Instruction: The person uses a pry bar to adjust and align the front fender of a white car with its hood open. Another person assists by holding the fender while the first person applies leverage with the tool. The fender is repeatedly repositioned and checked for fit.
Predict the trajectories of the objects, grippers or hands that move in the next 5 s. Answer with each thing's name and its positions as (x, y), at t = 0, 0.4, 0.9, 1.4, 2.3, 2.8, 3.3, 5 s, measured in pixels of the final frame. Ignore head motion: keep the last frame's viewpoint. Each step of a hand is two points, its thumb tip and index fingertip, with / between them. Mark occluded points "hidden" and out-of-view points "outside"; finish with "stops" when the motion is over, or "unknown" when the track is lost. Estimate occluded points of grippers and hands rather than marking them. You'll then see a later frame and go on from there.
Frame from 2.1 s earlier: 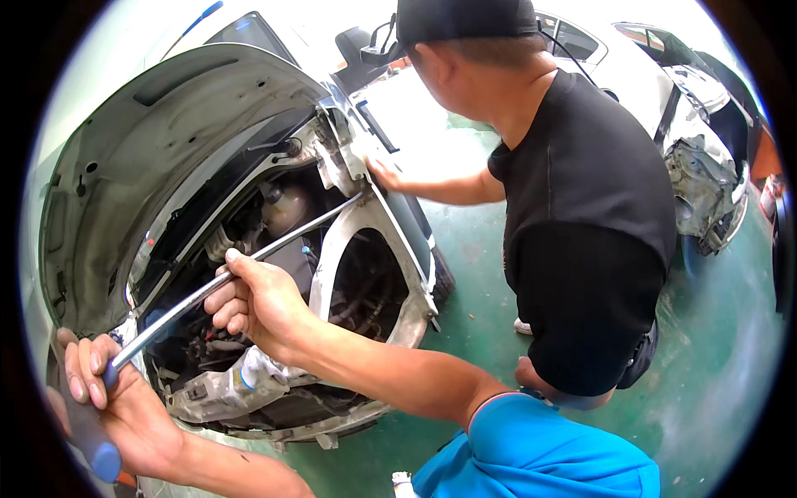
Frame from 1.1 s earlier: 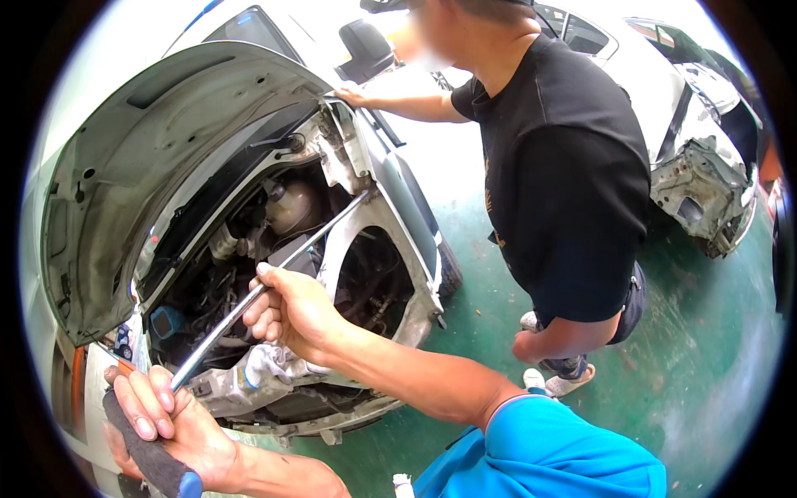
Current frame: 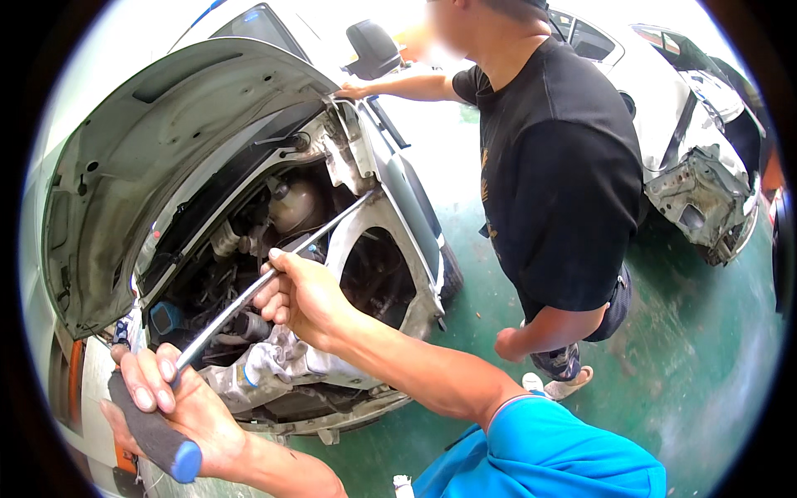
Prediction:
long steel pry bar with black and blue T-handle: (258, 285) (278, 295) (279, 291) (243, 255) (227, 238) (203, 316) (221, 310) (181, 339)
left hand: (108, 397)/(119, 354) (134, 435)/(143, 389) (134, 441)/(167, 433) (58, 364)/(54, 288) (45, 318)/(53, 271) (85, 400)/(94, 354) (95, 400)/(98, 358) unknown
right hand: (276, 253)/(263, 274) (285, 268)/(272, 290) (290, 260)/(276, 284) (262, 225)/(236, 262) (252, 213)/(224, 249) (260, 252)/(249, 278) (255, 261)/(243, 286) (191, 319)/(186, 351)

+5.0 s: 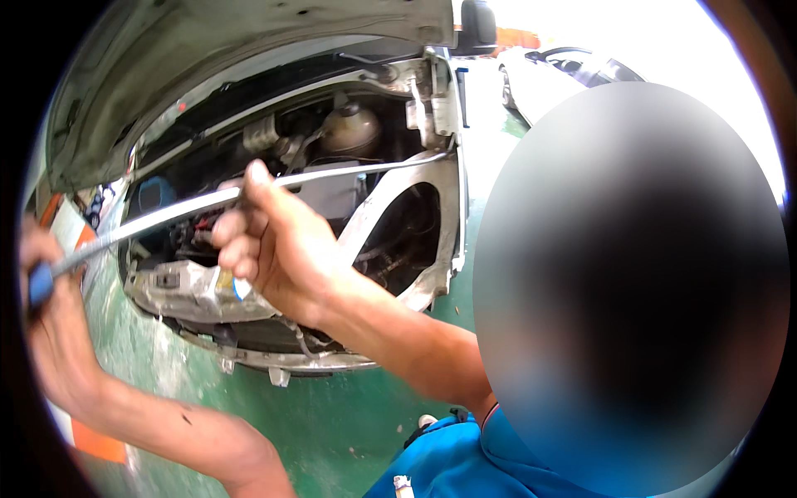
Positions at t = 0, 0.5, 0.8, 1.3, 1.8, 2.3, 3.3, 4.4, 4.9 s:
long steel pry bar with black and blue T-handle: (224, 197) (206, 165) (194, 141) (173, 89) (519, 114) (513, 317) (458, 296) (432, 282) (436, 262)
right hand: (255, 176)/(221, 216) (318, 285)/(308, 289) (333, 367)/(329, 363) (444, 249)/(449, 178) unknown

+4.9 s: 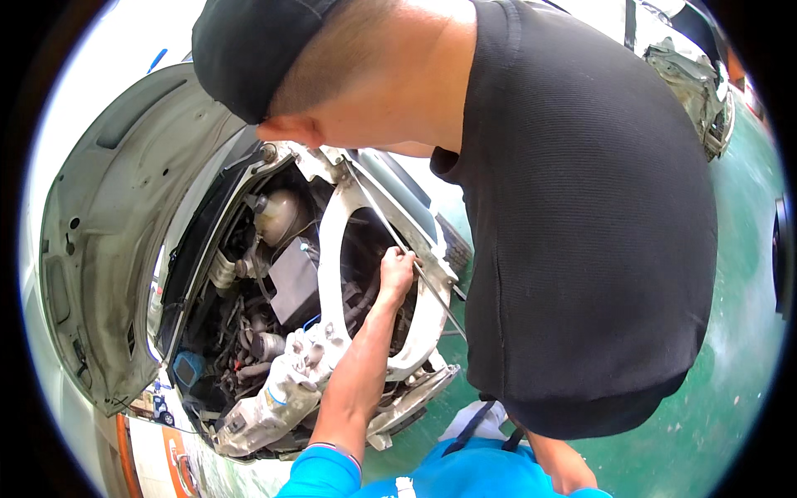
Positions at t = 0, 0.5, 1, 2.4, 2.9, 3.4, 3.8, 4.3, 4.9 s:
long steel pry bar with black and blue T-handle: (417, 266) (427, 272) (457, 299) (427, 285) (434, 288) (437, 283) (435, 284) (436, 283) (434, 292)
left hand: (413, 252)/(411, 252) (356, 178)/(352, 173) (374, 175)/(365, 166) (372, 153)/(353, 139) (395, 192)/(377, 171) (414, 212)/(394, 208) (410, 206)/(390, 200) (383, 172)/(361, 154) (375, 161)/(352, 139)
right hand: (509, 385)/(502, 375) (513, 392)/(509, 382) (525, 393)/(523, 382) (537, 394)/(536, 379) (546, 388)/(544, 373) (549, 384)/(546, 370) stops

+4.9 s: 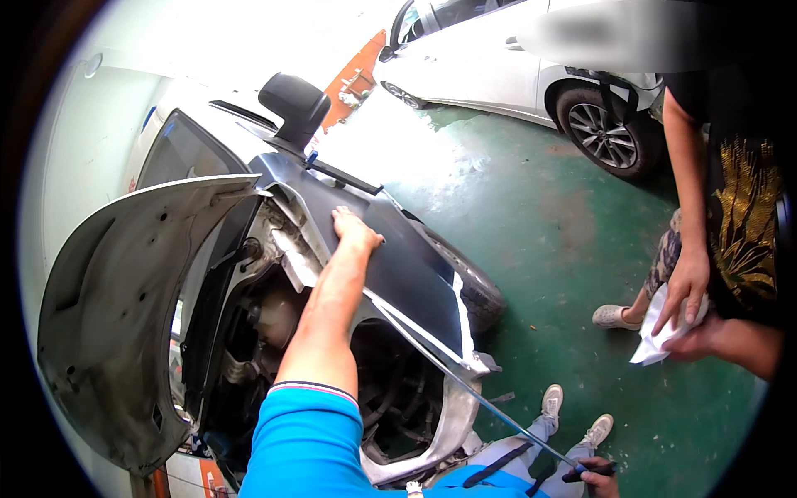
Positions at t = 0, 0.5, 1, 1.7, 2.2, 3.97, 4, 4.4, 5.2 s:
long steel pry bar with black and blue T-handle: (463, 385) (462, 383) (467, 375) (472, 376) (456, 380) (447, 387) (447, 388) (439, 393) (437, 401)
left hand: (381, 238)/(351, 212) (388, 248)/(359, 222) (403, 248)/(390, 235) (436, 355)/(417, 351) (443, 356)/(450, 355) (426, 383)/(407, 368) (433, 391)/(409, 376) outside outside
right hand: (584, 476)/(582, 461) (583, 474)/(579, 459) (586, 472)/(584, 455) (577, 484)/(575, 465) (559, 496)/(561, 476) outside/(537, 491) outside/(538, 492) outside outside

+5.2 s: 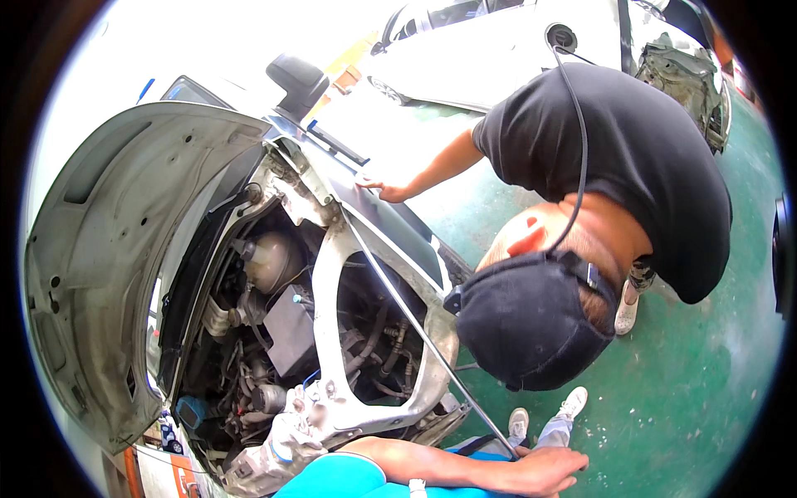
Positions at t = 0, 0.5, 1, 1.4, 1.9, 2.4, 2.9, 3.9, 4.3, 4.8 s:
long steel pry bar with black and blue T-handle: (421, 332) (417, 330) (419, 328) (415, 331) (420, 340) (432, 338) (436, 341) (442, 333) (441, 335) (435, 337)
left hand: (571, 482)/(576, 468) (584, 477)/(586, 470) (587, 475)/(588, 469) (580, 490)/(583, 481) (581, 490)/(587, 478) (490, 397)/(461, 384) (499, 393)/(470, 385) (496, 370)/(469, 367) (496, 368)/(470, 368) (580, 467)/(588, 447)
right hand: (530, 458)/(520, 436) (529, 459)/(520, 436) (528, 463)/(520, 439) (527, 466)/(521, 442) (528, 471)/(521, 446) (532, 470)/(527, 444) (538, 469)/(535, 447) (537, 445)/(531, 424) (535, 446)/(531, 429) unknown

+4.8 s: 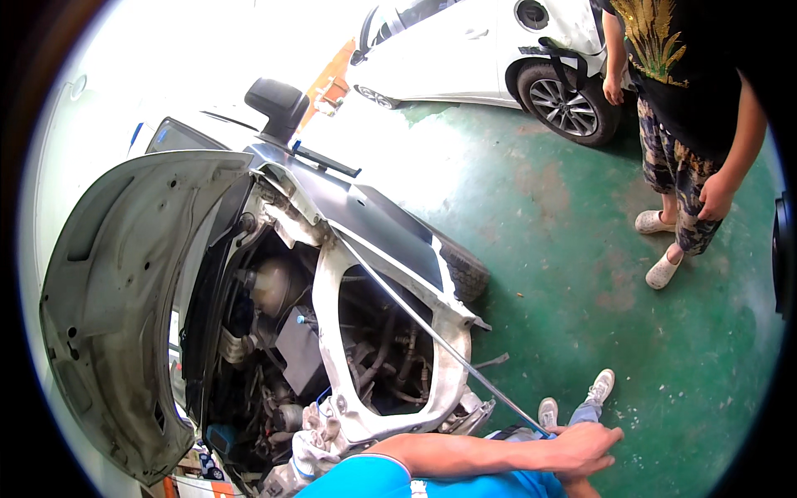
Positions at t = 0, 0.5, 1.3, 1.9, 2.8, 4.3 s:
long steel pry bar with black and blue T-handle: (441, 341) (446, 339) (454, 338) (455, 335) stops
left hand: (602, 462)/(610, 439) (628, 435)/(622, 430) (521, 388)/(519, 373) (575, 446)/(573, 438) (573, 434)/(578, 427) (588, 442)/(594, 431)

